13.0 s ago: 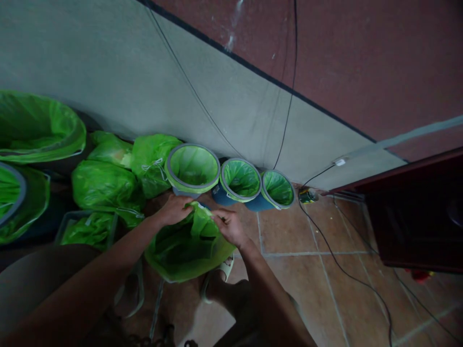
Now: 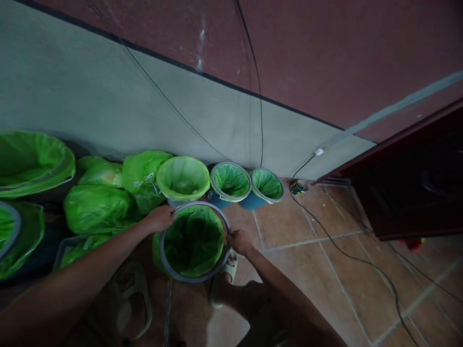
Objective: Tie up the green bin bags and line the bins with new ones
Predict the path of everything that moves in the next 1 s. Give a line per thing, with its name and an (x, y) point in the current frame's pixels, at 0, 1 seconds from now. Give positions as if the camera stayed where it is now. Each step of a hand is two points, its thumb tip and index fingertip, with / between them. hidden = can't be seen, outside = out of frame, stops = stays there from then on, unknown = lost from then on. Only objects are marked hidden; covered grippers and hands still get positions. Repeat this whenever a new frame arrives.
left hand: (176, 216)/(176, 220) (169, 219)/(165, 220)
right hand: (229, 236)/(231, 243) (218, 237)/(224, 237)

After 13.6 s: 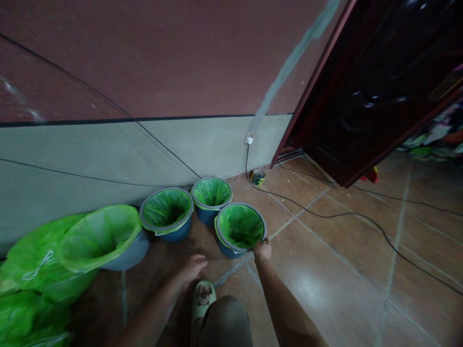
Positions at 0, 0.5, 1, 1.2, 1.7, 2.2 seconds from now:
left hand: (209, 261)/(207, 259) (179, 271)/(173, 272) outside outside unknown

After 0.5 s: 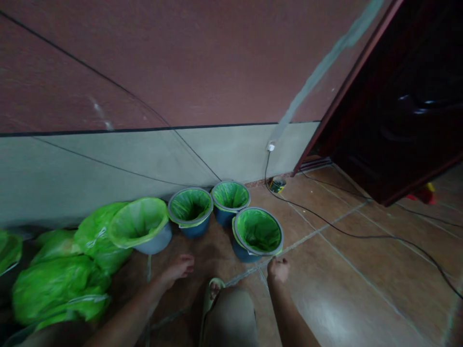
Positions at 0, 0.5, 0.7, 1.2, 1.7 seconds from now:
left hand: (199, 259)/(194, 260) (83, 287)/(92, 288) outside unknown

